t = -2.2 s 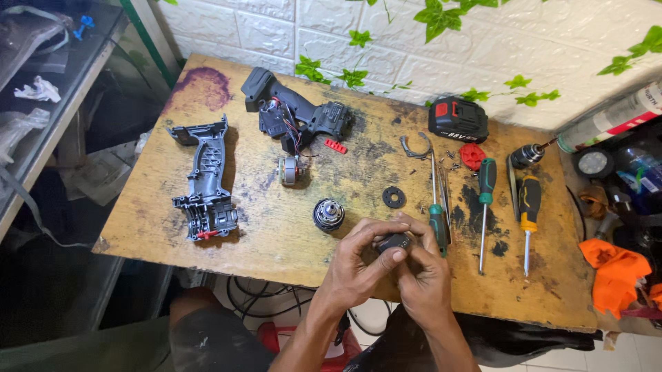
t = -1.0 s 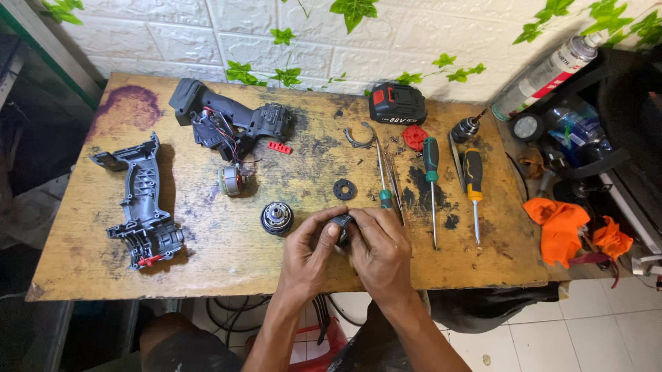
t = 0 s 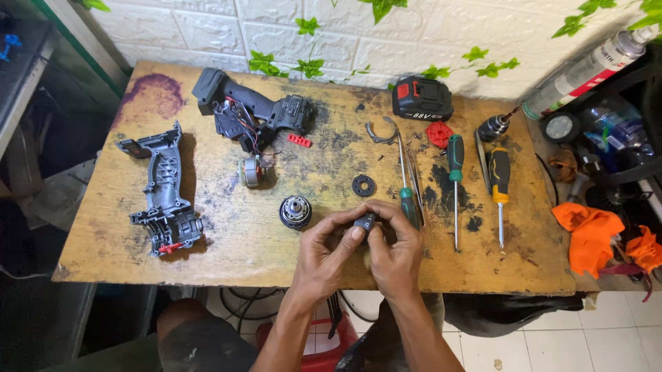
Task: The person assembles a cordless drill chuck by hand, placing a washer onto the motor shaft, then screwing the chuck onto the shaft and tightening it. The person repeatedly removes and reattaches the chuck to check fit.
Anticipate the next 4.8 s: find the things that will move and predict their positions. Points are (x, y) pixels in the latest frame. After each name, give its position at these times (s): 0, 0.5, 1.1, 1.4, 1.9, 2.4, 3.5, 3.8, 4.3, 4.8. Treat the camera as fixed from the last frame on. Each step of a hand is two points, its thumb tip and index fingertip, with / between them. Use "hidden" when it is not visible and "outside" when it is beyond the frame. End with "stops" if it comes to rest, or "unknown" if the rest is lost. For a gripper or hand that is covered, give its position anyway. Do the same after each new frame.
cream plastic ring: hidden hidden hidden hidden hidden hidden (377, 222) (392, 218) (389, 218) (384, 218)
left hand: (361, 232)/(364, 208) (347, 223)/(353, 198) (360, 236)/(362, 203) (355, 224)/(363, 200) (370, 230)/(370, 204) (371, 245)/(369, 213) (373, 239)/(370, 204) (374, 232)/(358, 197) (367, 230)/(351, 195) (370, 248)/(353, 213)
right hand: (369, 222)/(365, 210) (366, 224)/(370, 204) (377, 234)/(370, 214) (369, 242)/(364, 224) (384, 240)/(368, 232) (387, 238)/(370, 230) (385, 239)/(369, 231) (394, 234)/(381, 223) stops

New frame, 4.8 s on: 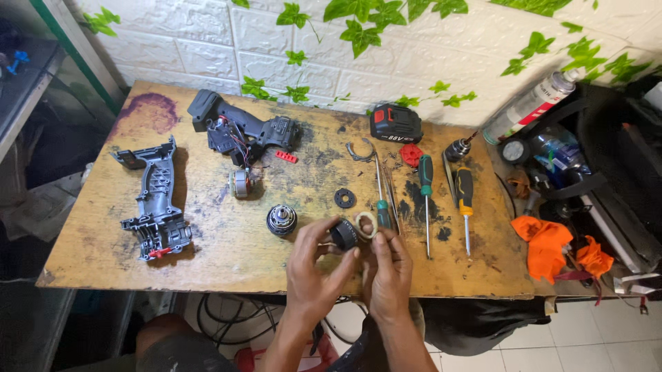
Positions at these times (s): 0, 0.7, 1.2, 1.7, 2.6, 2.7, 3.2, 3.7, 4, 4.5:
black ribbed clutch collar: (344, 235) (248, 228) (247, 226) hidden hidden hidden hidden hidden hidden hidden
cream plastic ring: (366, 224) (341, 221) (318, 214) (283, 217) stops
left hand: (354, 249)/(338, 217) (259, 242)/(239, 213) (272, 240)/(240, 212) (289, 235)/(273, 204) (281, 234)/(270, 204) (281, 236)/(261, 197) (288, 239)/(269, 204) stops
right hand: (377, 237)/(367, 230) (357, 230)/(342, 223) (336, 218)/(324, 213) (295, 213)/(292, 205) (285, 234)/(280, 199) (285, 235)/(280, 201) (285, 233)/(277, 205) (287, 233)/(275, 205) (288, 230)/(270, 205) (278, 235)/(269, 206)

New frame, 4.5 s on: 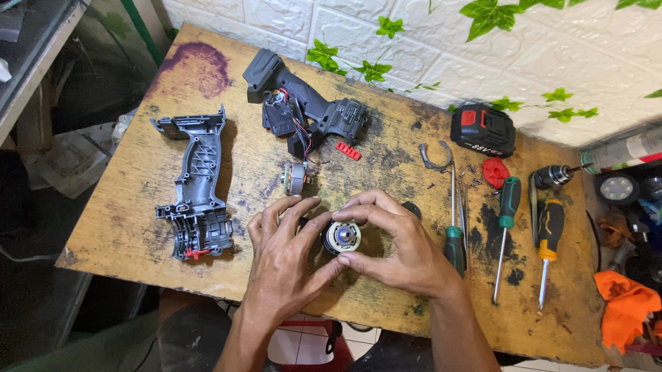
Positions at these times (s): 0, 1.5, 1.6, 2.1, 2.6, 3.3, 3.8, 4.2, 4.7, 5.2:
right hand: (340, 258)/(334, 219) (350, 264)/(349, 218) (353, 269)/(350, 223) (352, 261)/(348, 228) (351, 260)/(347, 231) (341, 253)/(335, 220) stops

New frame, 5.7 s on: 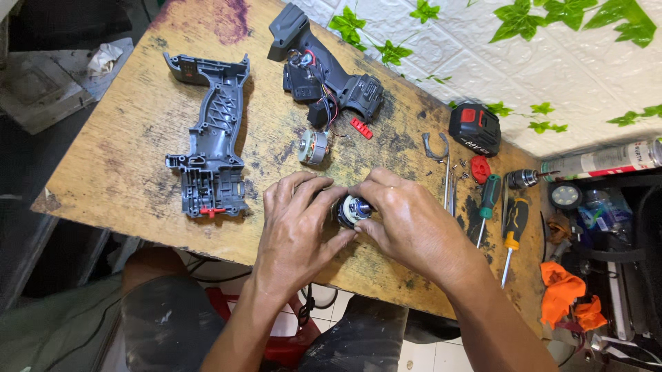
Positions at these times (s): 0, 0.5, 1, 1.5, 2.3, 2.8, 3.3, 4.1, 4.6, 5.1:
black ribbed clutch collar: hidden hidden (327, 215) (327, 215) (327, 215) (327, 215) (318, 208) (399, 276) (400, 245) (396, 241)
round gearbox with spindle shaft: (350, 211) (347, 214) (352, 214) (359, 213) (361, 213) (362, 215) (364, 216) (364, 216) (351, 209) (353, 209)
left hand: (353, 231)/(343, 191) (350, 225)/(349, 199) (357, 224)/(356, 202) (362, 226)/(361, 202) (357, 226)/(360, 200) (360, 234)/(363, 186) (326, 223)/(314, 173) (383, 290)/(379, 262) (343, 236)/(344, 166) (350, 238)/(337, 173)
right hand: (359, 225)/(348, 194) (357, 225)/(354, 200) (362, 228)/(359, 192) (376, 227)/(374, 194) (376, 225)/(370, 198) (377, 230)/(375, 196) (391, 258)/(403, 224) (381, 290)/(406, 260) (393, 258)/(412, 223) (392, 253)/(407, 223)

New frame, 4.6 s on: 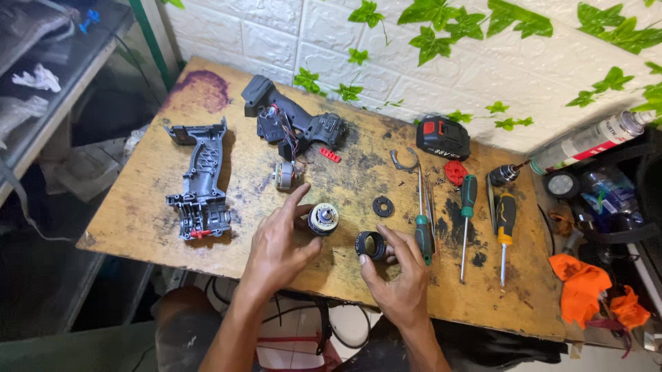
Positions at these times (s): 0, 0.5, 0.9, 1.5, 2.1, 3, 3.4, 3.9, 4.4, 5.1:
black ribbed clutch collar: (370, 246) (368, 243) (368, 229) (358, 210) (319, 219) (313, 223) stops
left hand: (317, 244)/(307, 185) (328, 248)/(304, 192) (324, 243)/(313, 208) (321, 245)/(316, 208) (320, 245)/(313, 208) (322, 245)/(314, 208) (321, 244)/(312, 207) (325, 240)/(316, 205) stops
right hand: (366, 259)/(379, 225) (367, 256)/(376, 226) (370, 246)/(382, 211) (361, 231)/(367, 188) (332, 236)/(310, 203) (328, 235)/(306, 205) (328, 235)/(305, 206) (328, 235)/(307, 208) (327, 236)/(310, 212) (321, 237)/(304, 215)

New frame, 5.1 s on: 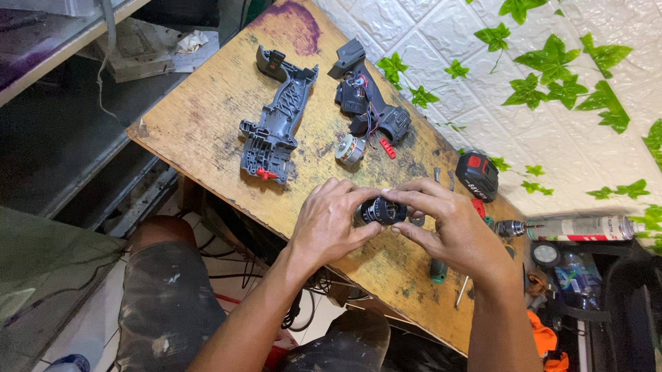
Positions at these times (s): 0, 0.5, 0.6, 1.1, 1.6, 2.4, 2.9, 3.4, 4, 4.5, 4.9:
right hand: (390, 225)/(381, 198) (393, 225)/(380, 199) (395, 225)/(380, 199) (391, 227)/(382, 203) (390, 226)/(383, 195) (388, 227)/(386, 192) (388, 227)/(384, 197) (395, 232)/(400, 182) (385, 224)/(391, 191) (389, 227)/(383, 193) (384, 223)/(388, 190)

